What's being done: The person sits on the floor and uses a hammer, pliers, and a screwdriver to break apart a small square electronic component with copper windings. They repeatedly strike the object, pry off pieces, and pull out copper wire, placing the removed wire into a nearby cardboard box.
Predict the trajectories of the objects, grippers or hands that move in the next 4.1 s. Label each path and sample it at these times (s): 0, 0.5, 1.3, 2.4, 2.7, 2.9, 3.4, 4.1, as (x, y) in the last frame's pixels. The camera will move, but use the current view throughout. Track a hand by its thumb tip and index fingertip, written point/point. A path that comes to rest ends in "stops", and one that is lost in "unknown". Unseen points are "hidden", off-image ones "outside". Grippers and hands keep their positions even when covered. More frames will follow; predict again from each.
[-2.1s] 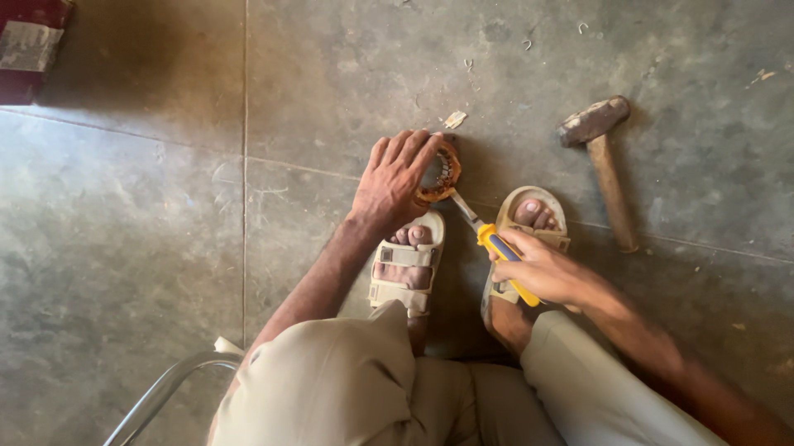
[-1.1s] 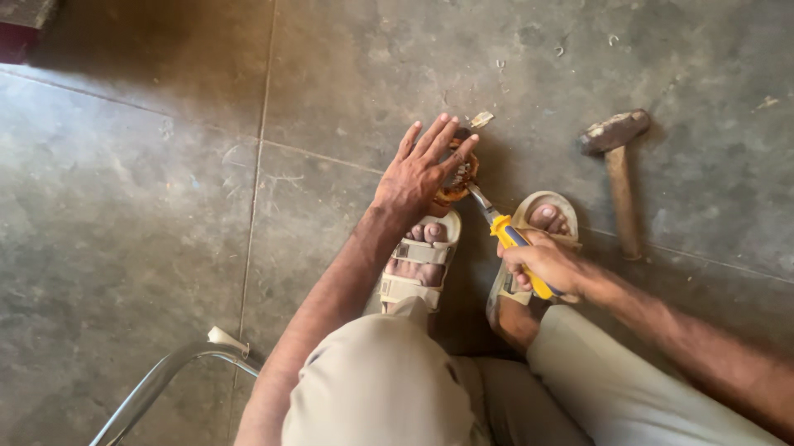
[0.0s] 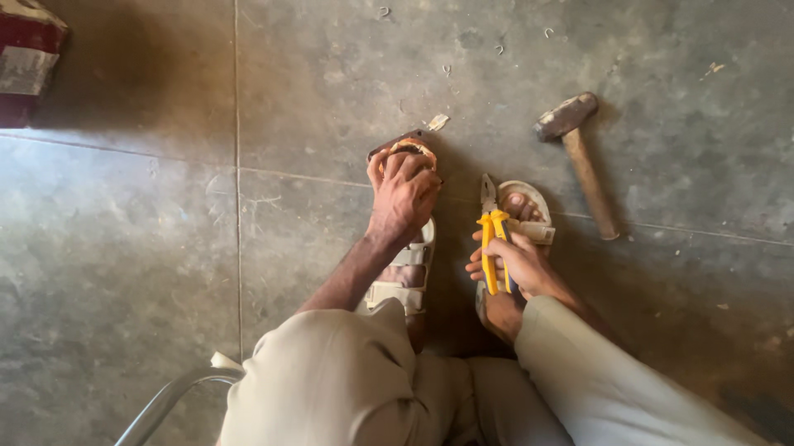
square motor stator with copper windings: (404, 156) (406, 156) (405, 149) (485, 155) (478, 159) (531, 166) (509, 169) (477, 165)
yellow-handled pliers: (493, 225) (492, 222) (512, 190) (543, 168) stops
left hand: (433, 187)/(432, 179) (436, 190)/(435, 173) (393, 149)/(385, 149) (480, 106)/(475, 117) (430, 82)/(431, 87) (384, 95)/(392, 72) (493, 195)/(485, 159) (460, 197)/(456, 156)
right hand: (489, 245)/(478, 237) (488, 243)/(477, 236) (505, 216)/(517, 202) (481, 146)/(489, 122) (509, 128)/(475, 157) (573, 140)/(508, 150) (551, 149)/(493, 153) (493, 154)/(480, 160)

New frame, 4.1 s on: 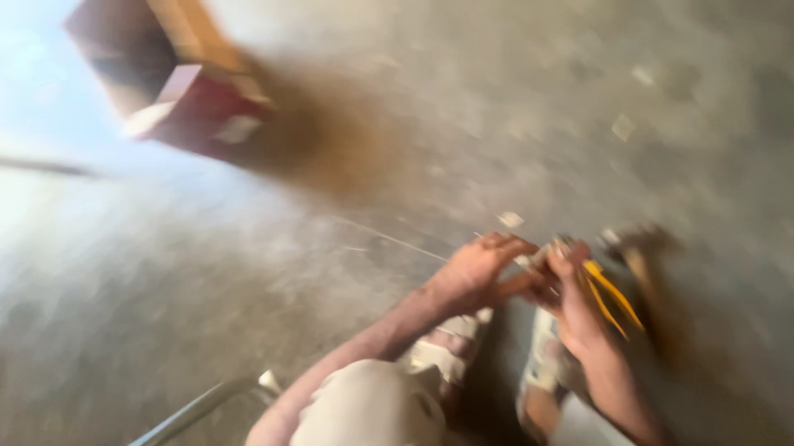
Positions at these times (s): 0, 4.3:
left hand: (525, 284)/(527, 250) outside
right hand: (560, 259)/(547, 263) (366, 164)/(376, 167)

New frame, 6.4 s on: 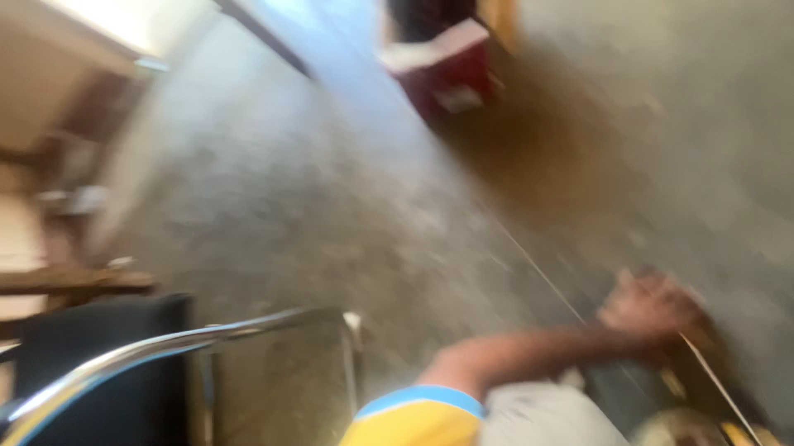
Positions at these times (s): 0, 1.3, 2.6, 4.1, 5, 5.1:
square motor stator with copper windings: hidden (671, 318) (654, 327) (635, 330) (631, 321) (635, 319)
long red-handled screwdriver: (726, 394) (750, 445) (715, 414) outside outside outside
left hand: (671, 367)/(705, 318) (655, 368)/(690, 308) (649, 379)/(682, 309) (603, 362)/(643, 296) (600, 344)/(647, 286) (602, 341)/(642, 288)
right hand: (717, 394)/(727, 394) (754, 441)/(715, 437) (717, 411)/(693, 419) outside outside outside

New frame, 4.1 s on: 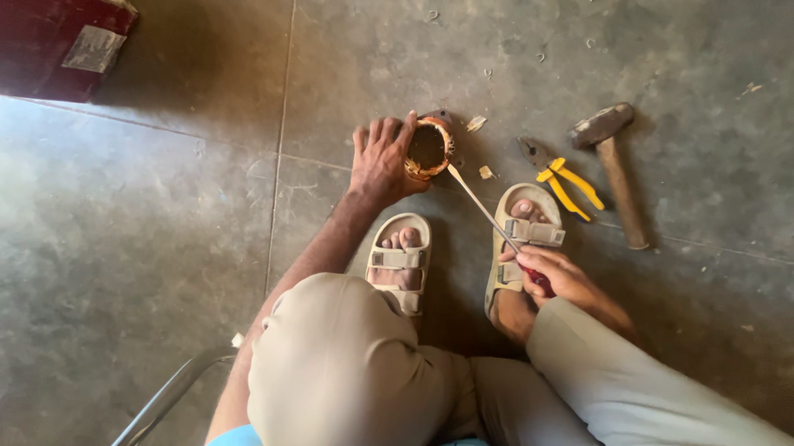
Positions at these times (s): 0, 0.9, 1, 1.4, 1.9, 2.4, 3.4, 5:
square motor stator with copper windings: (427, 146) (416, 142) (418, 138) (407, 104) (412, 97) (413, 95) (403, 78) (454, 118)
long red-handled screwdriver: (502, 233) (493, 238) (503, 225) (527, 199) (501, 158) (467, 76) (475, 74) (544, 192)
left hand: (427, 190)/(411, 114) (412, 180)/(407, 103) (411, 177)/(406, 108) (405, 118)/(396, 81) (423, 114)/(390, 79) (430, 110)/(394, 76) (414, 101)/(379, 74) (469, 141)/(474, 109)
right hand: (524, 256)/(504, 260) (518, 270)/(499, 241) (536, 265)/(520, 232) (556, 239)/(558, 205) (523, 189)/(522, 160) (491, 83)/(481, 79) (485, 93)/(479, 65) (532, 233)/(552, 201)

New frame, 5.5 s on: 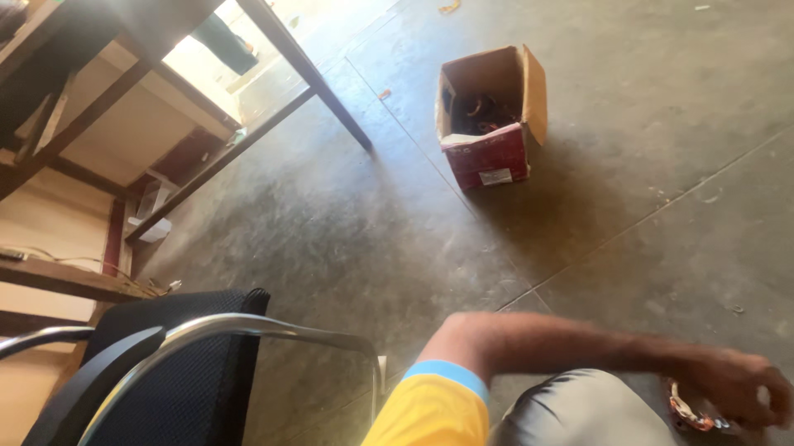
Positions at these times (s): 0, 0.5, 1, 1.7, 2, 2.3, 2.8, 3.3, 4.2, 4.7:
bent bundle of copper wire: hidden hidden (767, 425) outside outside outside outside outside outside outside
left hand: outside (783, 437)/(793, 413) (770, 378)/(756, 377) (765, 404)/(754, 401) (725, 383)/(730, 385) (731, 355)/(729, 355) outside outside outside outside

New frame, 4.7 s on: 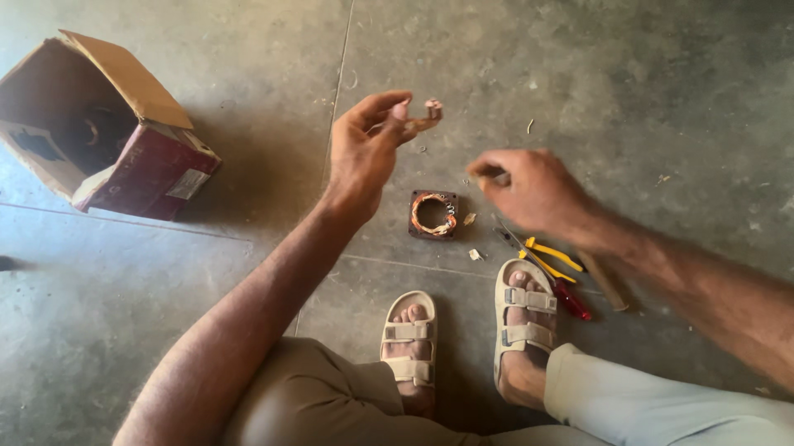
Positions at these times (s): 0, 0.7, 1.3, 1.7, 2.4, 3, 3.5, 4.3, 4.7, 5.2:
bent bundle of copper wire: (422, 119) (497, 103) (499, 103) (486, 94) (483, 97) (483, 105) (468, 133) (468, 95) (477, 92) (474, 83)
left hand: (407, 99)/(414, 89) (476, 135)/(476, 106) (484, 149)/(485, 127) (477, 132)/(474, 114) (459, 118)/(463, 107) (463, 121)/(467, 111) (459, 110)/(463, 107) (449, 98)/(468, 85) (462, 102)/(479, 82) (463, 106)/(479, 77)
right hand: (475, 182)/(467, 165) (495, 109)/(488, 101) (494, 114)/(485, 88) (501, 105)/(495, 74) (498, 110)/(508, 84) (504, 110)/(513, 97) (477, 145)/(492, 134) (477, 122)/(491, 99) (492, 106)/(506, 104) (498, 105)/(500, 90)

